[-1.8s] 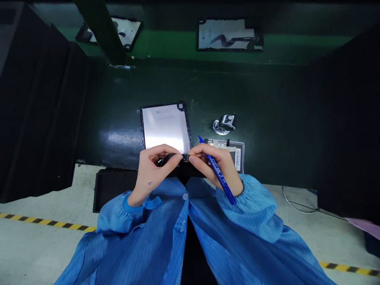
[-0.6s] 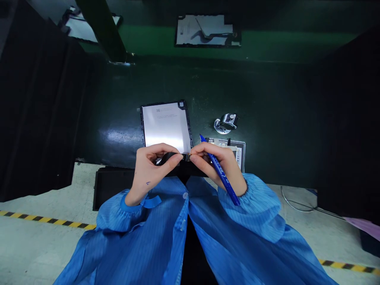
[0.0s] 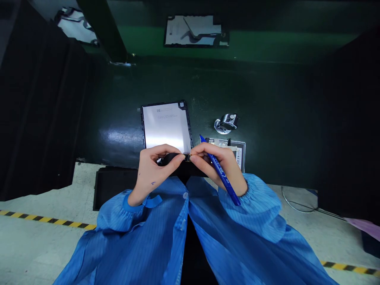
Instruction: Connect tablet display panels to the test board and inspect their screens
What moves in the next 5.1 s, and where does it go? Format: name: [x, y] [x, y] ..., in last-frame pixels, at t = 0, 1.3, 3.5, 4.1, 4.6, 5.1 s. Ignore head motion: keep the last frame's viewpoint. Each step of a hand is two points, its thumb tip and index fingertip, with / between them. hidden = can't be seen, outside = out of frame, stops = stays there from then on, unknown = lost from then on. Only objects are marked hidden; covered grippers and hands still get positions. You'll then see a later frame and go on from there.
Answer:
blue marker pen: [220, 170] [200, 177] [245, 157] [226, 179] [197, 186] [244, 128]
tablet display panel: [166, 131] [166, 139] hidden hidden [175, 158] [180, 164]
orange flex cable: [194, 158] [197, 144] [197, 144] hidden hidden hidden
left hand: [185, 155]/[182, 158] [159, 174]/[164, 193] unknown
right hand: [189, 156]/[192, 161] [167, 162]/[179, 170] [239, 143]/[233, 142] [205, 163]/[201, 161] [182, 175]/[174, 171] [222, 107]/[221, 114]

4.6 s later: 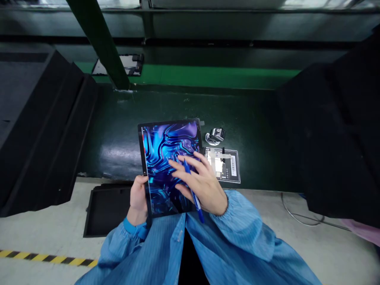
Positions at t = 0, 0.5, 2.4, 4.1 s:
blue marker pen: [193, 191] [227, 139] [226, 157] [224, 118]
tablet display panel: [172, 168] [177, 173] [181, 173] [198, 177]
clear protective film: hidden [177, 172] [182, 171] [138, 138]
left hand: [150, 175]/[156, 172] [152, 180]/[157, 183] [162, 183]/[164, 175] [154, 171]/[139, 155]
right hand: [179, 182]/[172, 178] [208, 123]/[209, 129] [186, 156]/[193, 165] [211, 108]/[200, 95]

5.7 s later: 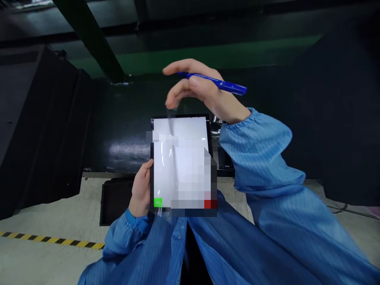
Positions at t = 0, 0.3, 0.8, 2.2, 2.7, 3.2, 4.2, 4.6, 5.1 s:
blue marker pen: [214, 83] [187, 66] [258, 95] [242, 153] [216, 158] [224, 98] [203, 153] [202, 153] [242, 124]
tablet display panel: [182, 165] [184, 164] [175, 160] [156, 157] [151, 136] [155, 192] [172, 155] stops
orange flex cable: hidden hidden hidden [202, 151] hidden hidden [188, 150] [188, 153] [204, 132]
clear protective film: [169, 154] [116, 153] [158, 150] hidden hidden hidden hidden hidden hidden
left hand: [153, 160]/[159, 160] [152, 164]/[158, 163] [144, 162]/[149, 164] [127, 156]/[135, 146] [136, 155]/[132, 148] [135, 166]/[133, 162] [178, 153]/[183, 154] [180, 153]/[180, 160] [145, 161]/[154, 171]
right hand: [182, 78]/[166, 74] [127, 64]/[107, 67] [214, 66]/[194, 71] [231, 142]/[227, 140] [188, 156]/[189, 150] [190, 114]/[205, 70] [183, 150]/[196, 148] [181, 151]/[196, 149] [217, 118]/[230, 118]

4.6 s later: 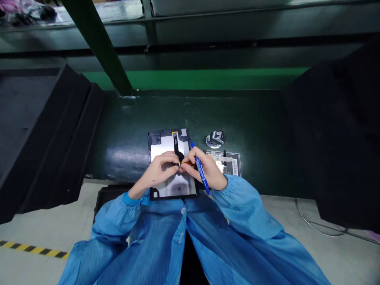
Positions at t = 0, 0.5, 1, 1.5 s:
blue marker pen: [200, 168] [238, 144] [231, 136] [239, 131]
tablet display panel: [172, 164] [172, 166] [171, 175] [172, 66]
orange flex cable: [187, 165] [203, 147] [188, 162] [188, 162]
left hand: [180, 166]/[180, 173] [147, 172]/[154, 182] [152, 193]/[152, 181] [174, 55]/[174, 61]
right hand: [181, 165]/[195, 164] [215, 136]/[227, 137] [213, 130]/[223, 129] [226, 122]/[230, 123]

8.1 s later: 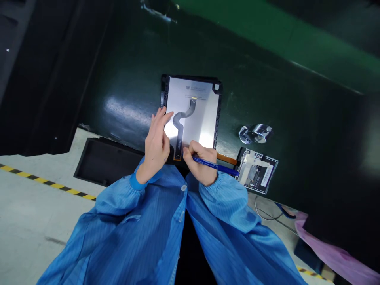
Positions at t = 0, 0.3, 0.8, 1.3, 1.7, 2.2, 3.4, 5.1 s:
blue marker pen: [215, 166] [244, 169] [256, 167] [258, 167] [253, 168] [252, 165] [251, 169] hidden
tablet display panel: [192, 121] [193, 122] [199, 123] [210, 117] [206, 114] [205, 112] [202, 113] [241, 113]
orange flex cable: [224, 158] [205, 150] [214, 152] [222, 153] [222, 153] [222, 152] [222, 152] hidden
left hand: [166, 132]/[175, 113] [173, 121]/[178, 102] [208, 75]/[199, 123] [216, 139]/[213, 143] [216, 145]/[213, 147] [214, 145]/[213, 147] [220, 149]/[220, 152] [216, 146]/[221, 140]
right hand: [185, 148]/[194, 160] [212, 146]/[217, 148] [230, 151]/[240, 156] [234, 144]/[248, 153] [233, 146]/[246, 158] [234, 145]/[245, 161] [227, 151]/[245, 158] unknown

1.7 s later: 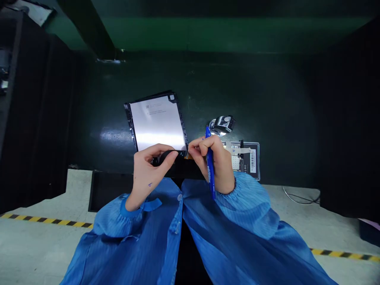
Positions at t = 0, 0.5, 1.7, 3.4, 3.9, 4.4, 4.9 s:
blue marker pen: [210, 163] [208, 161] [208, 165] hidden [258, 165] [262, 172] [213, 192]
tablet display panel: [157, 129] [158, 127] [156, 129] [179, 121] [147, 160] [155, 154] [170, 161]
orange flex cable: [190, 156] [189, 155] [189, 155] hidden [206, 157] [206, 157] hidden
left hand: [176, 151]/[175, 154] [176, 152]/[175, 154] [182, 153]/[185, 156] [169, 154]/[175, 147] [129, 157]/[137, 161] [132, 158]/[143, 158] [143, 172]/[156, 165]

